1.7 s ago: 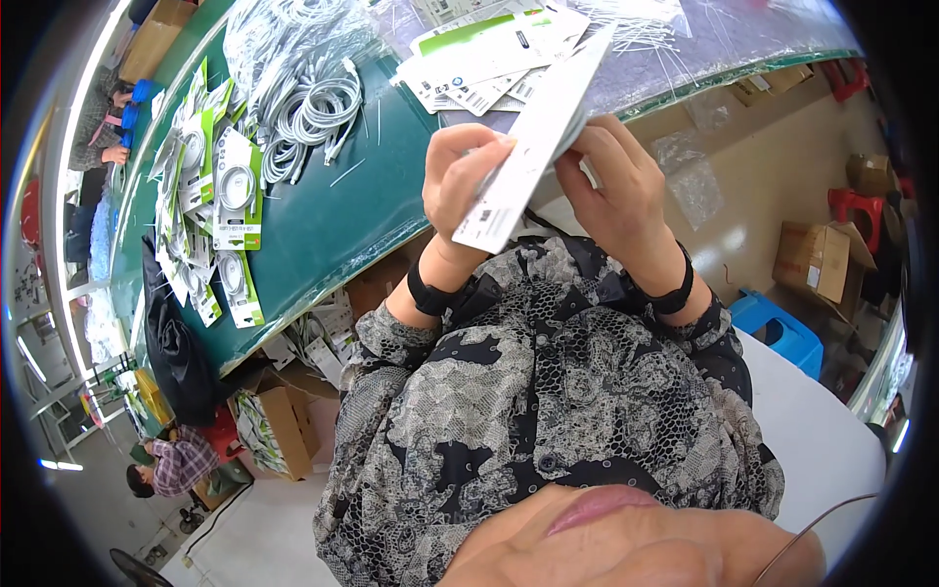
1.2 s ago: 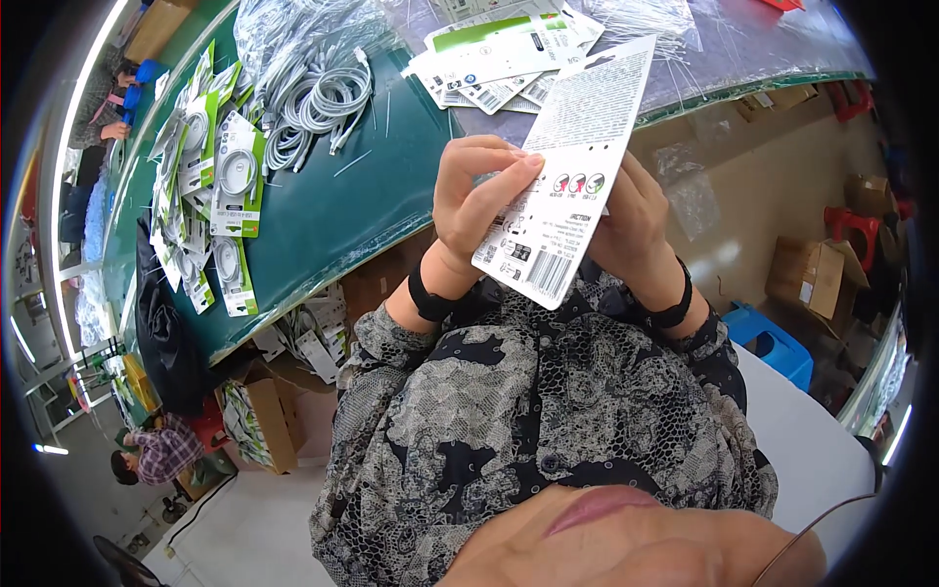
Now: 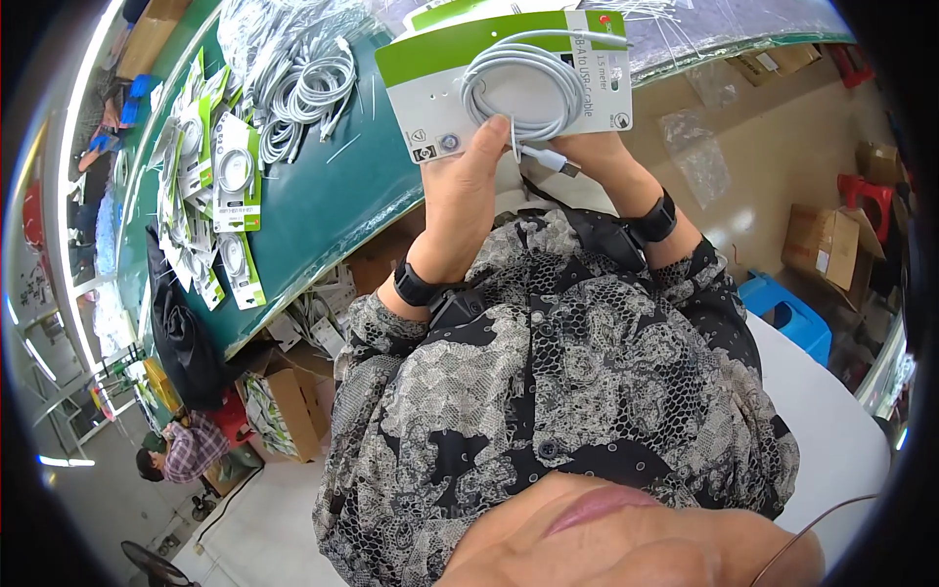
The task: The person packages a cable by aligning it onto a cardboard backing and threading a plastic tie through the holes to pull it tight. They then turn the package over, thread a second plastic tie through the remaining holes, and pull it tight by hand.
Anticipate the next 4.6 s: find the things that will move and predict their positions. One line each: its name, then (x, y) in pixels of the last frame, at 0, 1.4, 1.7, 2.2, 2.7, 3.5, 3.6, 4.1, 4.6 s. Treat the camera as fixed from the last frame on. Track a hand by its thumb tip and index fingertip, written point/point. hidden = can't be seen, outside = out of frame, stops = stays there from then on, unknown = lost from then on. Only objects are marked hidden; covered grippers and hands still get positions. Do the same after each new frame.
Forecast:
green and white cardboard backing card: (503, 85) (504, 94) (511, 99) (511, 95) (498, 107) (503, 88) (499, 105) (509, 105) (482, 77)
coiled white cable: (521, 91) (516, 93) (518, 97) (517, 95) (506, 100) (495, 87) (491, 109) (505, 98) (492, 81)
left hand: (500, 122)/(479, 87) (509, 134)/(508, 111) (513, 139)/(518, 119) (512, 138)/(516, 120) (516, 140)/(516, 120) (499, 136)/(494, 108) (491, 140)/(492, 118) (481, 123)/(483, 117) (464, 129)/(467, 112)
right hand: (515, 132)/(522, 78) (565, 126)/(554, 109) (564, 125)/(559, 120) (555, 140)/(550, 125) (550, 141)/(542, 130) (539, 140)/(522, 125) (539, 147)/(521, 131) (517, 144)/(501, 127) (556, 80)/(520, 69)

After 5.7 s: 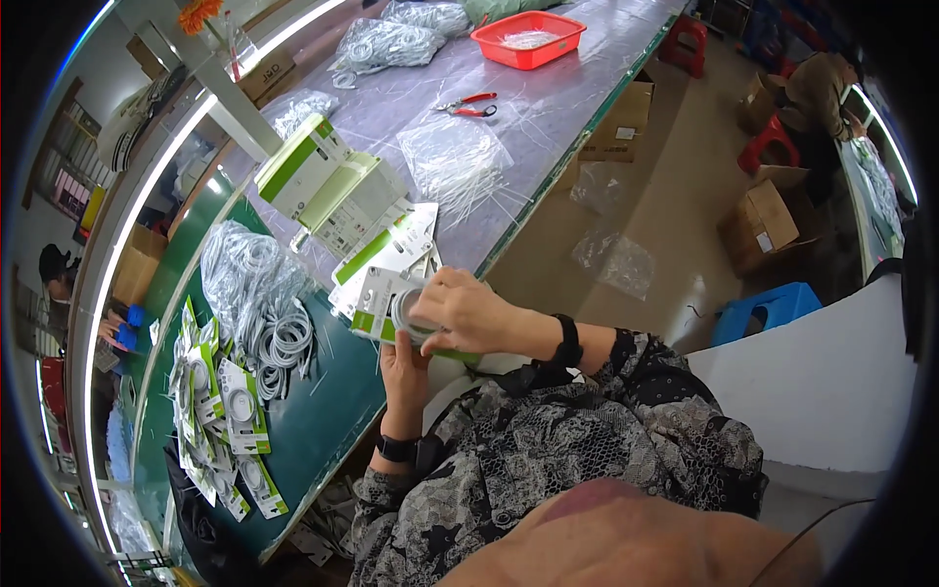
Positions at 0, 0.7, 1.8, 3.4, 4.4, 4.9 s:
green and white cardboard backing card: (411, 314) (412, 293) (412, 299) (405, 295) (429, 326) (437, 337)
coiled white cable: (412, 314) (426, 287) (425, 290) (411, 274) (409, 312) (422, 314)
left hand: (404, 331)/(409, 312) (396, 319)/(403, 303) (403, 329)/(404, 309) (357, 295)/(344, 287) (392, 320)/(388, 315) (406, 333)/(408, 326)
right hand: (424, 320)/(425, 296) (455, 303)/(437, 295) (452, 312)/(433, 302) (424, 276)/(432, 268) (421, 299)/(412, 290) (424, 308)/(417, 304)

